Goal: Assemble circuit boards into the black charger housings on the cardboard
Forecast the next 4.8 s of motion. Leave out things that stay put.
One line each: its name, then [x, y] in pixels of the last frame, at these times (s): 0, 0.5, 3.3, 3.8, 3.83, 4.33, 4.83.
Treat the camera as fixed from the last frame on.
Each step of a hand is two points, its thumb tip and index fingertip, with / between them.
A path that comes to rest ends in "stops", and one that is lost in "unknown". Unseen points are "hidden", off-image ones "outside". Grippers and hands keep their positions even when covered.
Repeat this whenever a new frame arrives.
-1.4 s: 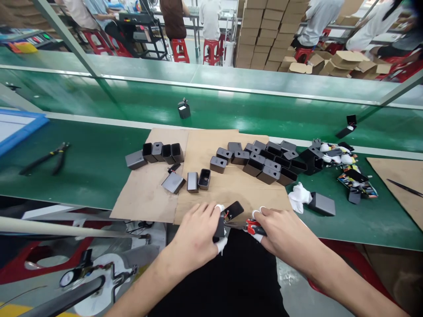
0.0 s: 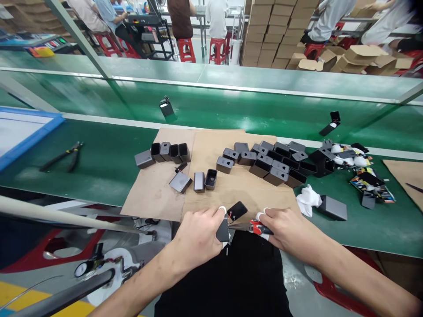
black charger housing: [223, 231] [222, 230] hidden [184, 192] [185, 193] [198, 198] [212, 212]
green circuit board with white pad and wired black cover: [229, 229] [228, 228] [312, 168] [215, 192] [215, 192] [234, 191] [260, 203]
red-handled needle-nose pliers: [256, 227] [255, 223] [239, 191] stops
right hand: [271, 229]/[266, 229] [274, 223]/[262, 219] [327, 160]/[308, 161] [225, 197]/[219, 188] [223, 200]/[218, 185] [218, 204]/[232, 183] [256, 222]/[261, 187]

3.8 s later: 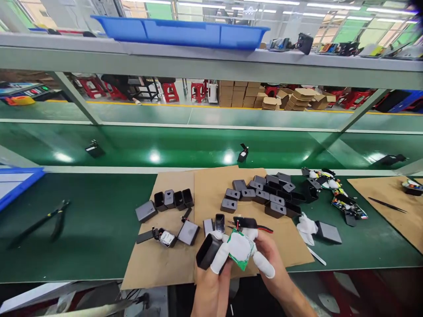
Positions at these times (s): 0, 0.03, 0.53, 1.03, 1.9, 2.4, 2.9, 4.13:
black charger housing: [208, 252] [209, 252] [223, 255] [244, 274] [239, 315] [235, 309] [234, 306] [233, 302]
green circuit board with white pad and wired black cover: [240, 248] [240, 249] [256, 244] [283, 255] outside outside outside outside
left hand: [223, 245]/[217, 234] [222, 246]/[217, 233] [237, 257]/[228, 239] [258, 297]/[239, 249] [223, 311]/[233, 283] [232, 310]/[241, 259] [229, 306]/[238, 259] [216, 296]/[230, 279]
right hand: [254, 255]/[240, 241] [254, 259]/[238, 238] [247, 263]/[251, 233] [288, 279]/[278, 235] outside/[260, 300] outside/[259, 306] outside/[252, 299] outside/[261, 278]

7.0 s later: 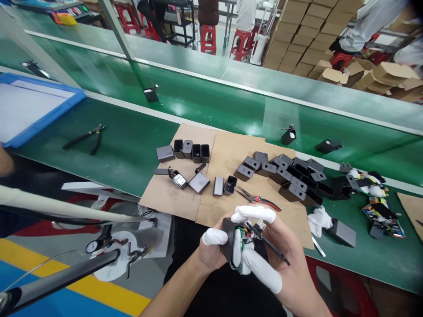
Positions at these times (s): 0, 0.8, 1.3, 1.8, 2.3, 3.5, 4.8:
black charger housing: [229, 240] [245, 230] [251, 223] [257, 223] [254, 233] [263, 238] [243, 221]
green circuit board with white pad and wired black cover: [241, 247] [253, 224] hidden hidden hidden hidden hidden
left hand: [226, 237]/[246, 216] [240, 250]/[243, 224] [264, 240]/[234, 208] [258, 228]/[240, 208] [256, 250]/[228, 217] [261, 253]/[236, 220] [233, 226]/[256, 216]
right hand: [243, 254]/[252, 214] [242, 239]/[254, 206] [275, 231]/[266, 209] [272, 222]/[263, 207] [268, 222]/[258, 207] [278, 228]/[275, 211] [272, 226]/[265, 235]

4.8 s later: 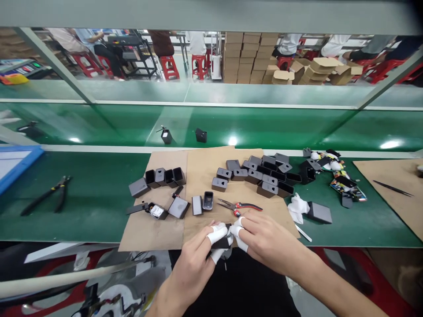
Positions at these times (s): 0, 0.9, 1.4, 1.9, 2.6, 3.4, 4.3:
black charger housing: [221, 238] [235, 232] [248, 240] [241, 237] [204, 241] [207, 238] [211, 234]
green circuit board with white pad and wired black cover: hidden hidden hidden hidden [210, 239] [214, 236] [217, 233]
red-handled needle-nose pliers: [236, 208] [236, 208] [236, 208] [236, 208] [239, 207] [251, 236] [249, 235]
left hand: [213, 246]/[229, 230] [230, 235]/[245, 222] unknown
right hand: [248, 233]/[245, 245] [250, 233]/[251, 233] [261, 240]/[262, 239] [256, 238]/[258, 238] [243, 218]/[245, 216] [264, 241]/[256, 243] [250, 238]/[256, 245]

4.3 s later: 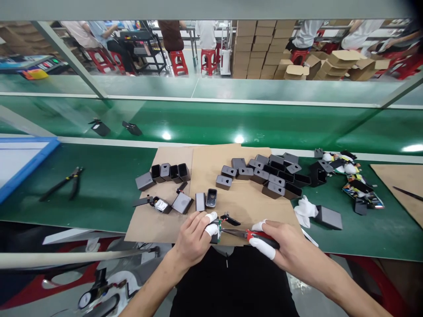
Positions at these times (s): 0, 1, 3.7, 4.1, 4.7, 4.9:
black charger housing: [213, 232] [223, 235] hidden [219, 246] [221, 272] [226, 270]
green circuit board with white pad and wired black cover: [219, 231] [237, 210] hidden [255, 244] [261, 255] [264, 261]
red-handled needle-nose pliers: [251, 235] [266, 217] [347, 216] stops
left hand: [207, 226]/[216, 229] [221, 228]/[223, 231] unknown
right hand: [252, 238]/[257, 246] [275, 219]/[286, 227] unknown

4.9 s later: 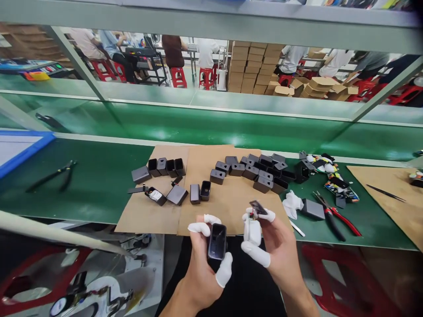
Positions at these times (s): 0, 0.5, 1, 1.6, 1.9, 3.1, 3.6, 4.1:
black charger housing: [217, 244] [231, 249] [233, 279] [228, 261] [229, 264] [223, 261] [222, 261] [226, 255]
green circuit board with white pad and wired black cover: [252, 232] [277, 273] [264, 293] [269, 280] [253, 280] [236, 269] [234, 269] [234, 258]
left hand: [227, 250]/[210, 237] [236, 273]/[224, 237] [218, 280]/[226, 253] [231, 249]/[215, 259] [226, 252]/[216, 264] [234, 267]/[216, 262] [240, 265]/[216, 261] [243, 268]/[222, 251]
right hand: [241, 245]/[252, 216] outside/[274, 247] [261, 301]/[259, 262] outside/[272, 251] outside/[257, 264] [226, 275]/[246, 260] [224, 285]/[237, 261] [218, 285]/[237, 239]

